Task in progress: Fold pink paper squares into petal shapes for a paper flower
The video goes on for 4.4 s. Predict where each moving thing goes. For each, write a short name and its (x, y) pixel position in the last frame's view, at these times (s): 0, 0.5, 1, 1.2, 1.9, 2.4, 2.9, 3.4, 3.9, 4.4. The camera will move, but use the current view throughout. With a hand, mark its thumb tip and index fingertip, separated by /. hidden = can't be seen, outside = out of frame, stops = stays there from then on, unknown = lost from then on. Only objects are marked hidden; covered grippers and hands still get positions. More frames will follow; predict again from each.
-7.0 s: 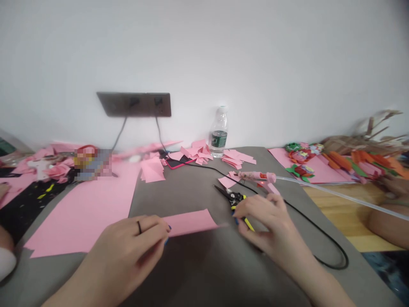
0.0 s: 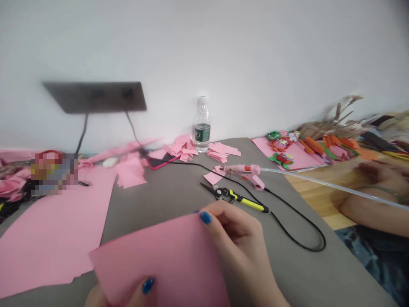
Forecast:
pink paper sheet: (163, 269) (153, 247) (151, 245) (151, 245) (152, 246) (152, 246) (153, 246) (166, 281) (171, 270) (189, 278)
right hand: (201, 210)/(198, 229) (191, 199)/(195, 207) (191, 206)/(195, 212) (191, 206)/(194, 212) (191, 206)/(194, 213) (192, 206)/(195, 213) (192, 205)/(195, 212) (180, 216)/(182, 229) (211, 222)/(216, 237) (229, 239)/(239, 252)

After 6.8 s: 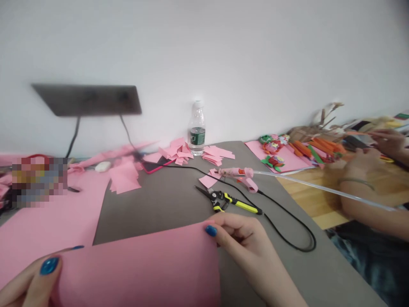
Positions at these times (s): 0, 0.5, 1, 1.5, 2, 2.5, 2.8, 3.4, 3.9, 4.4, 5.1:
pink paper sheet: (142, 275) (152, 269) (156, 271) (167, 251) stops
right hand: (204, 222)/(201, 242) (208, 213)/(219, 239) (204, 209)/(210, 230) (195, 201)/(197, 212) (192, 200)/(195, 201) (191, 203)/(193, 205) (164, 249)/(152, 260) (153, 292)/(133, 300) (150, 301)/(131, 277) outside/(144, 292) (197, 302)/(185, 290)

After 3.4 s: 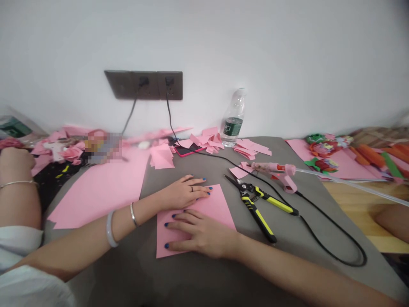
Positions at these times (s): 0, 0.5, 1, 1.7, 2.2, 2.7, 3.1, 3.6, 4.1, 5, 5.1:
right hand: (183, 245)/(168, 245) (181, 250)/(166, 230) outside/(177, 242) (219, 264)/(208, 252) (248, 251)/(235, 247) (252, 257)/(241, 250) (216, 260)/(208, 250) (239, 258)/(244, 252) (229, 249)/(219, 243) (197, 259)/(185, 256) (197, 258)/(185, 256)

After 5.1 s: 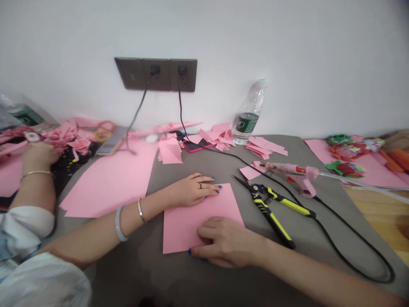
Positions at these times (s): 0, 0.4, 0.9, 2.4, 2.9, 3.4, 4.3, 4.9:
pink paper sheet: (201, 217) (200, 216) (200, 216) (202, 216) (202, 218) (203, 212) (196, 207) (209, 231)
left hand: (205, 196)/(217, 196) (205, 196)/(217, 196) (205, 196)/(217, 195) (204, 195)/(218, 196) (204, 192)/(216, 189) (201, 252)/(202, 240) (187, 222)/(187, 237) (177, 208)/(166, 223)
right hand: (204, 257)/(192, 253) (205, 256)/(191, 252) (202, 256)/(188, 251) (191, 263)/(174, 253) (175, 294)/(160, 274) (230, 246)/(221, 238) (227, 221)/(224, 231) (253, 205)/(252, 207)

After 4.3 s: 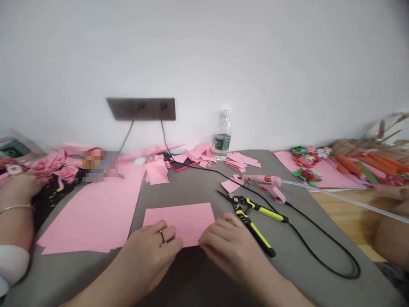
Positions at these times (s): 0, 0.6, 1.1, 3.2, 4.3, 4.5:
pink paper sheet: (180, 225) (187, 245) (181, 243) (186, 246) (185, 252) (185, 252)
left hand: (171, 241)/(172, 257) (158, 226)/(148, 242) (160, 217)/(149, 231) (171, 187)/(180, 187) (167, 231)/(179, 222) (168, 234)/(178, 224)
right hand: (207, 236)/(206, 246) (223, 216)/(226, 218) (224, 230)/(223, 239) (266, 251)/(260, 275) (201, 237)/(187, 224) (200, 238)/(187, 225)

